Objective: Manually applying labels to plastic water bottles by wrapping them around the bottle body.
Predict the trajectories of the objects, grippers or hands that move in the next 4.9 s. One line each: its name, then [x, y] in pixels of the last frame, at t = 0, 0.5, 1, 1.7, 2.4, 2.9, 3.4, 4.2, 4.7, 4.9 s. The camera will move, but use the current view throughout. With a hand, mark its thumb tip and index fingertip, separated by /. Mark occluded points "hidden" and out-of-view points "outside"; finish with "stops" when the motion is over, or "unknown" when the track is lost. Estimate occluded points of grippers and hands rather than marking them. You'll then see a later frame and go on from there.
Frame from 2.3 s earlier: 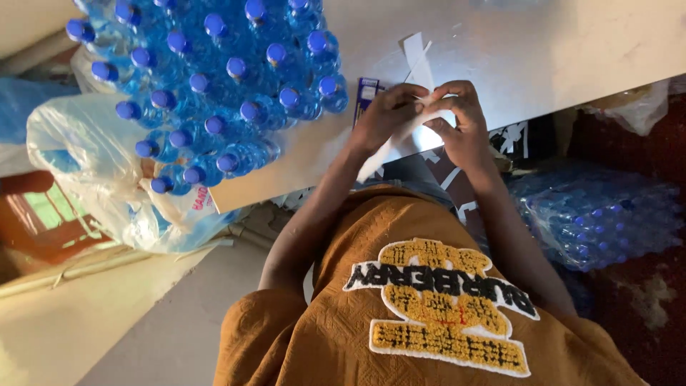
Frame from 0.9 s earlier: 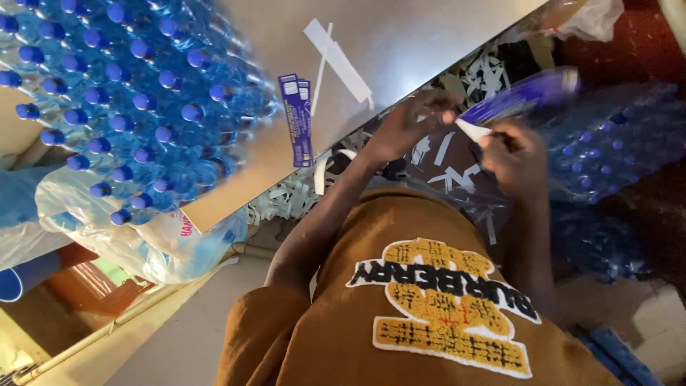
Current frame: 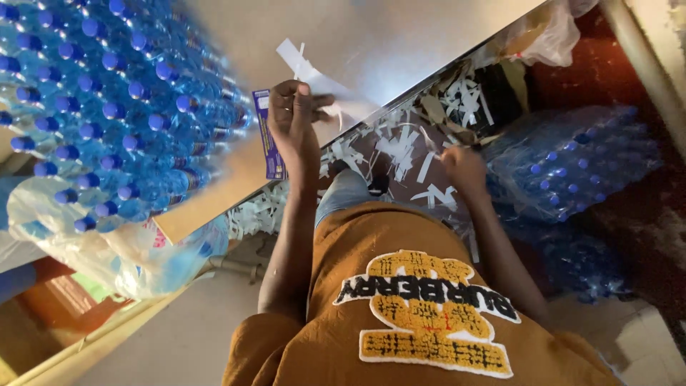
purple bottle label: [405, 81] [377, 64] [411, 12] [347, 50] [345, 44] [340, 54] [324, 72] [330, 25] [354, 13] [370, 18]
blue-capped water bottle: hidden hidden hidden outside outside [329, 13] [321, 33] outside outside outside
left hand: [305, 90]/[307, 88] [395, 104]/[377, 66] unknown
right hand: [449, 149]/[449, 158] [398, 87]/[406, 85] [452, 27]/[448, 22] [374, 22]/[377, 27] [369, 16]/[372, 22] [351, 19]/[350, 22] [324, 54]/[325, 50] outside outside outside

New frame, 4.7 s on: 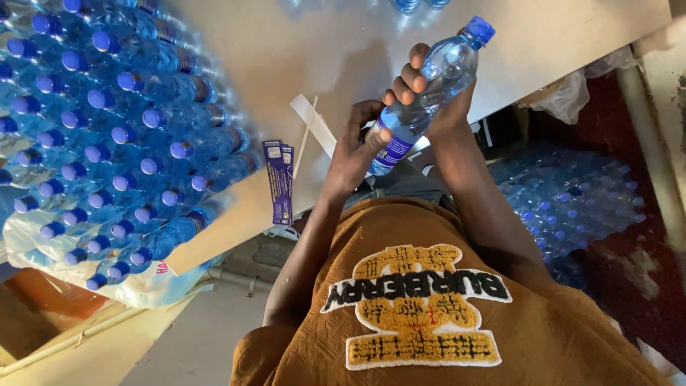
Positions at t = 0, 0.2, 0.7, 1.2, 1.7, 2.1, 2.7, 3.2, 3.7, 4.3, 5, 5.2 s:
purple bottle label: [390, 145] [403, 140] [355, 179] [360, 176] [325, 245] [305, 288] [278, 283] [280, 286] [270, 275] hidden hidden hidden
blue-capped water bottle: [427, 96] [439, 93] [370, 141] [367, 134] [315, 209] [278, 274] [265, 294] [260, 291] [257, 284] [236, 229] [218, 200] [218, 200]
blue-capped water bottle with purple label: hidden hidden outside outside [333, 117] [220, 222] [196, 239] [218, 263] [195, 229] [177, 232] stops
purple bottle label: hidden hidden hidden hidden hidden hidden hidden hidden hidden hidden [267, 179] [272, 199]
left hand: [387, 130]/[382, 108] [390, 112]/[395, 106] [338, 142]/[355, 152] [331, 169]/[352, 153] [305, 247]/[314, 227] [301, 298]/[280, 271] [279, 295]/[273, 291] [278, 297]/[259, 287] [267, 290]/[252, 276] [241, 230]/[214, 240] [255, 216]/[237, 215] [257, 195]/[261, 182]
right hand: [462, 45]/[419, 67] [480, 45]/[434, 50] outside outside [341, 127]/[325, 110] [226, 234]/[225, 213] [192, 245]/[181, 217] [210, 280]/[213, 248] [203, 235]/[183, 212] [256, 197]/[250, 193] [265, 151]/[262, 154] [275, 168]/[268, 178]

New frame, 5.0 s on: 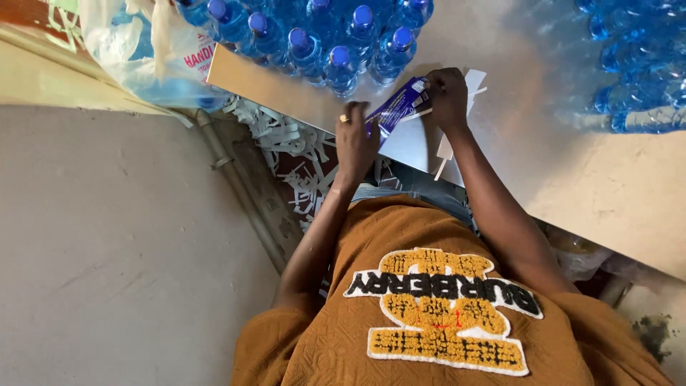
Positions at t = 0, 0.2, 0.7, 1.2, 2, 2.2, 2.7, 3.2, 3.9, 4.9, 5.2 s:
purple bottle label: [401, 104] [423, 121] [481, 127] [551, 124] [534, 208] [512, 213] [427, 250] [451, 264] [488, 230] outside outside
left hand: [374, 118]/[364, 102] [426, 106]/[434, 101] [505, 114]/[502, 97] [423, 143]/[413, 141] [566, 210]/[564, 204] [478, 208]/[478, 200] [415, 248]/[399, 234] [441, 287]/[434, 277] [329, 270]/[333, 266] [376, 238]/[370, 233] [579, 150]/[593, 116]
right hand: [430, 84]/[425, 83] [450, 104]/[445, 105] [502, 119]/[498, 121] [591, 126]/[592, 129] [575, 208]/[558, 190] [555, 197]/[537, 203] [437, 261]/[433, 237] [434, 280]/[440, 272] [552, 225]/[549, 224] outside outside

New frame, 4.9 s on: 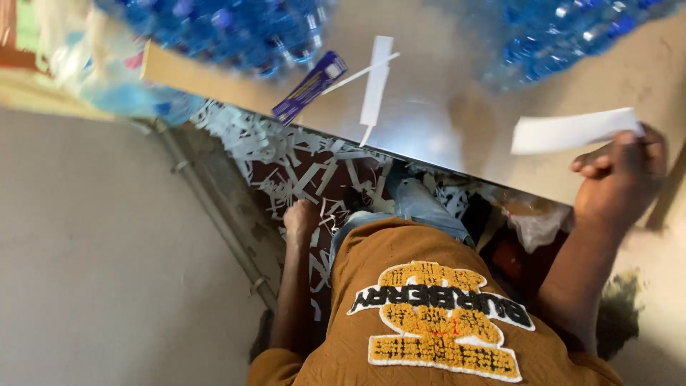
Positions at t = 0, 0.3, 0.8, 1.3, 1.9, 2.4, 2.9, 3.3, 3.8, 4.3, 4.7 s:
purple bottle label: [576, 131] [578, 156] [547, 130] [461, 134] [466, 126] [462, 126] [449, 132] [433, 133] [424, 149] [434, 135] [473, 119]
blue-capped water bottle: hidden hidden [482, 77] [464, 107] [464, 107] [464, 107] [458, 111] [442, 110] [438, 130] [454, 107] [513, 90]
left hand: [309, 210]/[307, 207] [476, 92]/[478, 55] [495, 83]/[480, 85] [464, 133]/[445, 116] [465, 117]/[447, 112] [458, 120]/[437, 113] [434, 123]/[425, 129] [418, 127]/[419, 130] [419, 143]/[407, 130] [425, 123]/[418, 117] [489, 130]/[466, 100]
right hand: [622, 135]/[624, 135] [585, 173]/[581, 174] [564, 159]/[574, 155] [490, 140]/[495, 128] [500, 120]/[493, 127] [499, 119]/[491, 122] [483, 120]/[471, 123] [472, 113]/[456, 122] [443, 145]/[433, 126] [465, 96]/[458, 88] [578, 79]/[523, 63]

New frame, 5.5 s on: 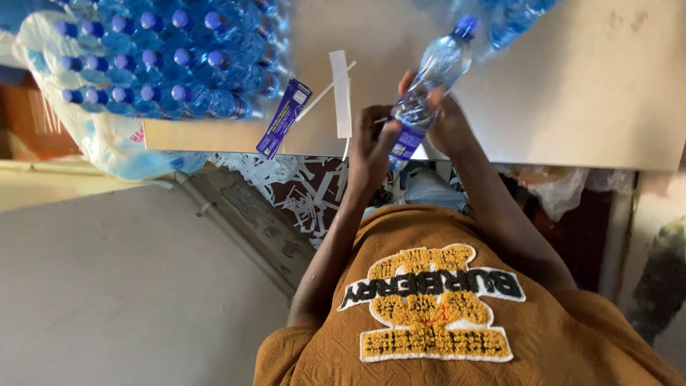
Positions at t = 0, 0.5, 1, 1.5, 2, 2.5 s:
blue-capped water bottle: [429, 92] [254, 100] [232, 99] stops
stack of purple labels: [284, 118] [284, 118] [277, 125] [290, 117] [298, 132] [274, 215]
wide white backing paper strip: [341, 94] [341, 94] [341, 94] [341, 94] [335, 96] [325, 245]
thin white paper strip: [326, 91] [326, 91] [326, 91] [322, 108] [318, 125] hidden
left hand: [395, 125]/[388, 111] [289, 181]/[291, 180] [292, 211]/[296, 210] [280, 146]/[269, 141] [294, 146]/[295, 143] [240, 207]/[246, 203]
right hand: [452, 83]/[411, 78] [246, 118]/[251, 103] [250, 100]/[242, 81] [305, 103]/[303, 92] [319, 87]/[317, 49] [329, 219]/[321, 211]

